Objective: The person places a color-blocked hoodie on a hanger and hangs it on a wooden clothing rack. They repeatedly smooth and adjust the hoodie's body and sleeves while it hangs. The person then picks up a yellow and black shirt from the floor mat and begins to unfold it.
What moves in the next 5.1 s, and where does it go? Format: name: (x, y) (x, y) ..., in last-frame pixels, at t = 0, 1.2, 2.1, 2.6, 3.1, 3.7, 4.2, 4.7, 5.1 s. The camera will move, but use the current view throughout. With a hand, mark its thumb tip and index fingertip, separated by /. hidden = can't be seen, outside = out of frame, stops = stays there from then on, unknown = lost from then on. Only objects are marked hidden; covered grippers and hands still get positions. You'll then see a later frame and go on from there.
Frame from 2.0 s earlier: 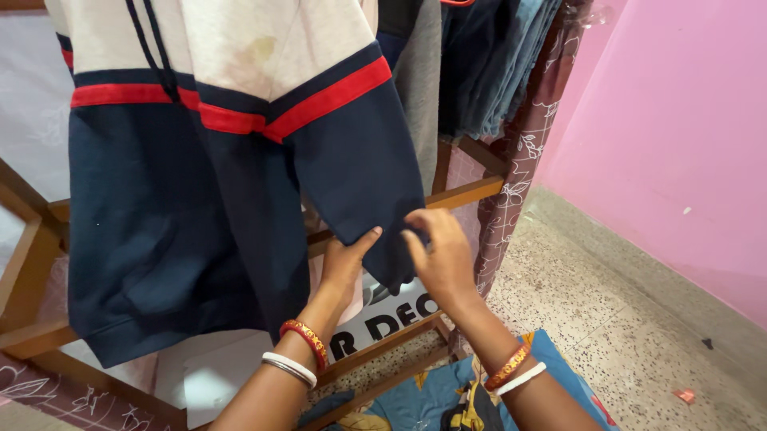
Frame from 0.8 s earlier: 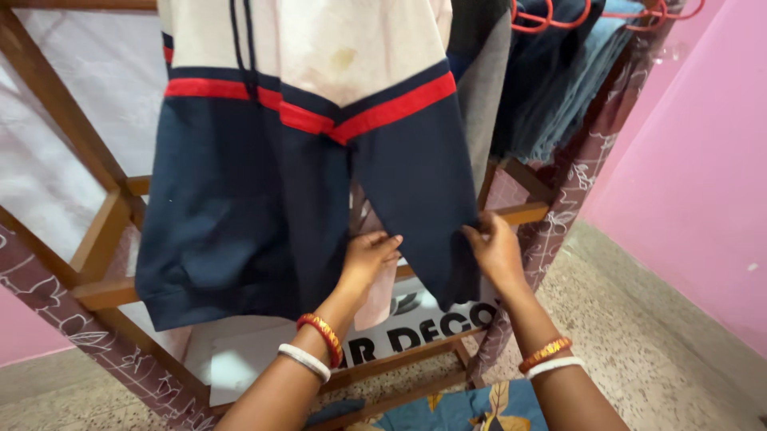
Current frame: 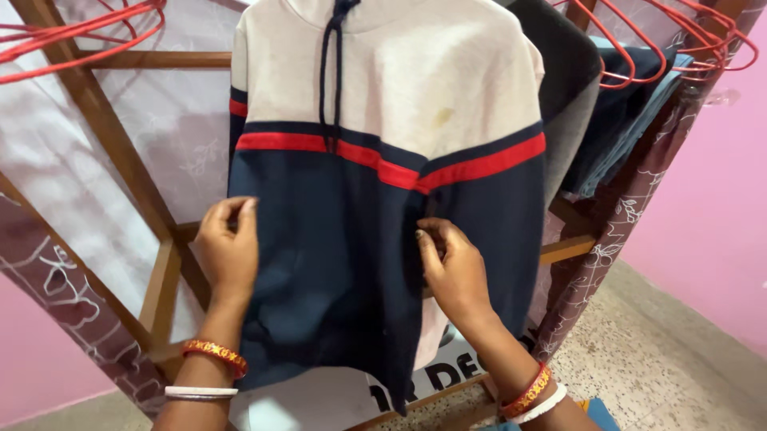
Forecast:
cream, red and navy hoodie on hanger: (360, 165) (349, 164) (355, 176) (356, 173) (339, 173) stops
left hand: (249, 203)/(249, 201) (270, 212)/(272, 206) (255, 212)/(256, 214) (255, 214)/(256, 213) (253, 214)/(254, 212) (250, 215)/(251, 215) (245, 220)/(222, 207) (270, 295)/(263, 287) (271, 295)/(270, 289)
right hand: (421, 232)/(421, 222) (393, 222)/(414, 218) (452, 227)/(471, 221) (349, 236)/(357, 194) (251, 322)/(260, 288) (257, 313)/(252, 298) (271, 307)/(266, 297) (276, 283)/(278, 277) (264, 333)/(271, 281)

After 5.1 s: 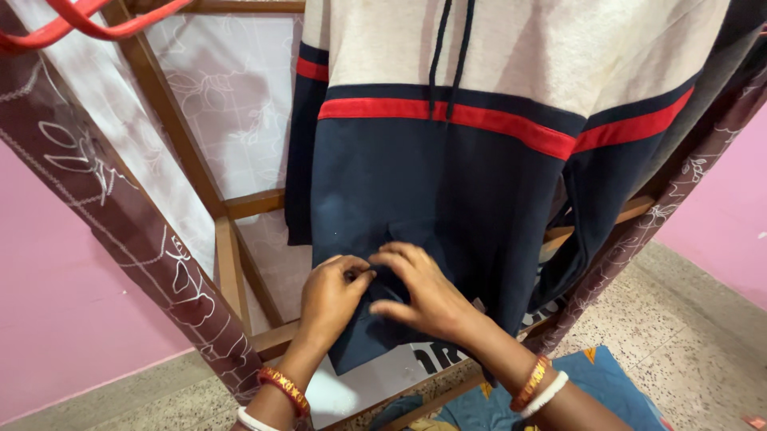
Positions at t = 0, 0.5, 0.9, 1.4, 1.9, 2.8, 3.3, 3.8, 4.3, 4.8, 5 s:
cream, red and navy hoodie on hanger: (443, 141) (444, 144) (445, 137) (439, 132) (434, 139) (440, 147) (433, 146) (442, 124) (435, 117) (425, 118) (423, 121)
left hand: (369, 273)/(365, 266) (337, 259)/(332, 251) (360, 216)/(364, 210) (344, 171)/(343, 158) (316, 220)/(313, 211) (344, 219)/(327, 212) (341, 217)/(332, 213) (307, 186)/(309, 176) (309, 182)/(307, 178) (318, 183)/(293, 172) (325, 185)/(298, 173)
right hand: (377, 313)/(376, 259) (381, 350)/(376, 275) (392, 312)/(394, 249) (398, 233)/(390, 197) (365, 274)/(371, 247) (493, 244)/(543, 202) (469, 264)/(491, 252) (460, 189)/(473, 190) (438, 188)/(453, 165) (410, 186)/(428, 165) (416, 226)/(433, 223)

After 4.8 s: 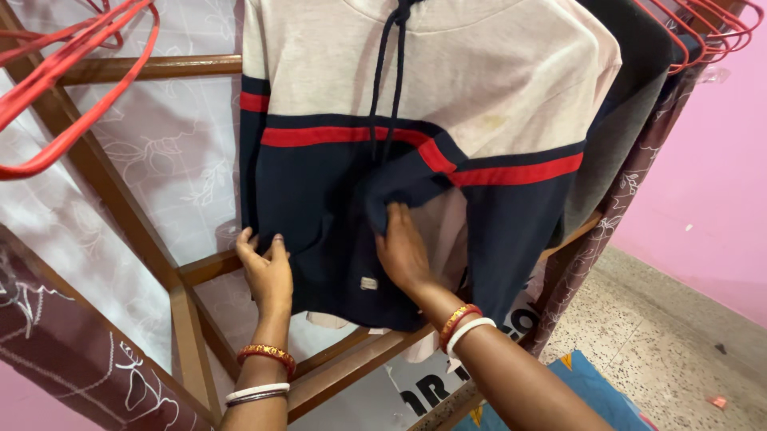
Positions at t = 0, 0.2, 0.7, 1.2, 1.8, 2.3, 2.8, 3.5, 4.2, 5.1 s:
cream, red and navy hoodie on hanger: (383, 156) (382, 158) (393, 171) (392, 167) (401, 161) (401, 161) (404, 152) (401, 150) (422, 140) (431, 134)
left hand: (279, 238)/(251, 229) (288, 239)/(256, 229) (295, 241)/(264, 230) (313, 242)/(311, 239) (348, 223)/(346, 210) (451, 50)/(450, 9) outside outside outside (453, 1)/outside
right hand: (378, 228)/(393, 204) (388, 267)/(405, 260) (447, 273)/(468, 267) (476, 242)/(479, 230) (548, 166)/(548, 147) (600, 94)/(610, 66) (588, 37)/outside outside outside outside

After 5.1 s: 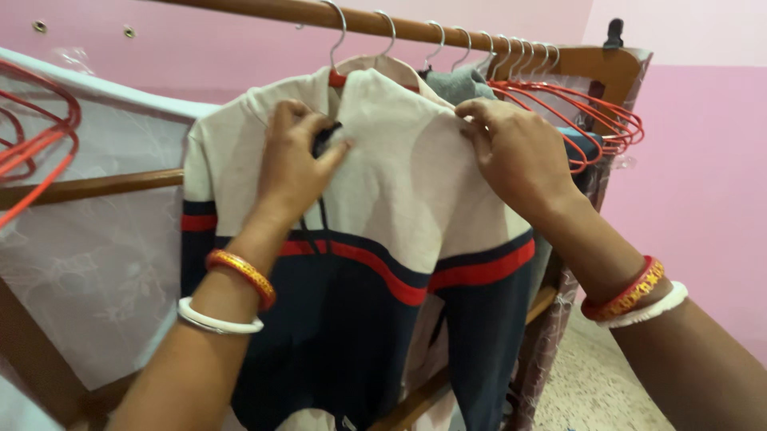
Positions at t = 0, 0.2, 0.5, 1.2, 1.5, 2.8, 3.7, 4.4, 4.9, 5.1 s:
cream, red and navy hoodie on hanger: (342, 261) (335, 267) (337, 274) (326, 275) (327, 277) (330, 285) stops
left hand: (354, 143)/(330, 122) (327, 141)/(316, 130) (295, 200)/(266, 182) (224, 230)/(214, 234) (221, 238)/(238, 240) (230, 324)/(217, 317) (223, 367)/(210, 366) (208, 395)/(202, 394) (197, 399)/(193, 400) (193, 381)/(192, 384)
right hand: (468, 127)/(462, 112) (463, 134)/(459, 118) (440, 256)/(437, 235) (420, 287)/(435, 280) (426, 289)/(445, 283) (430, 344)/(442, 341) (422, 373)/(440, 372) (423, 377)/(441, 374) (423, 375)/(441, 369) (422, 377)/(439, 368)

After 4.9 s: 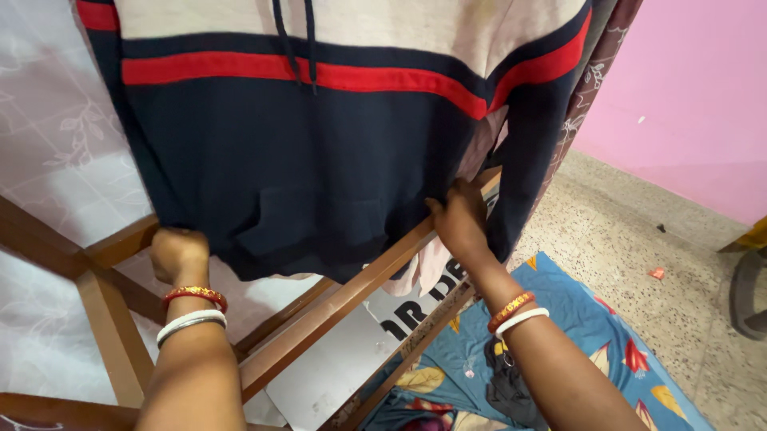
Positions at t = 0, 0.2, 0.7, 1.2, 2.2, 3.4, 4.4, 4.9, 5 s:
cream, red and navy hoodie on hanger: (318, 105) (321, 106) (327, 85) (384, 50) (367, 6) (377, 2) outside (373, 28) (372, 30)
left hand: (189, 236)/(184, 238) (179, 218)/(178, 221) (183, 114)/(162, 109) outside outside outside outside outside outside
right hand: (429, 200)/(448, 193) (430, 200)/(448, 191) (458, 113)/(480, 92) outside outside outside outside outside outside

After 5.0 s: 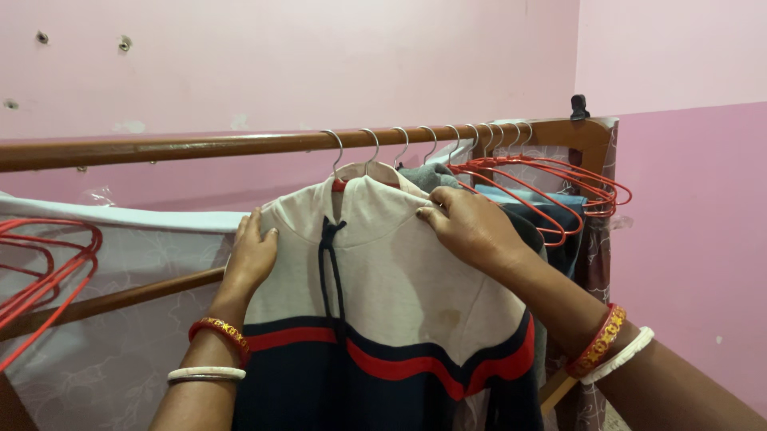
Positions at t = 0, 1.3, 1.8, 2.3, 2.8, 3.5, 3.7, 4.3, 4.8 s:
cream, red and navy hoodie on hanger: (369, 347) (379, 380) (369, 382) (367, 399) (365, 392) (374, 372) (365, 369) (366, 372) (358, 370)
left hand: (275, 230)/(253, 207) (348, 290)/(320, 258) (445, 355)/(443, 399) outside outside outside outside outside outside
right hand: (423, 212)/(433, 206) (503, 310)/(494, 291) (501, 366)/(492, 342) (524, 410)/(514, 391) outside/(503, 412) outside outside outside outside

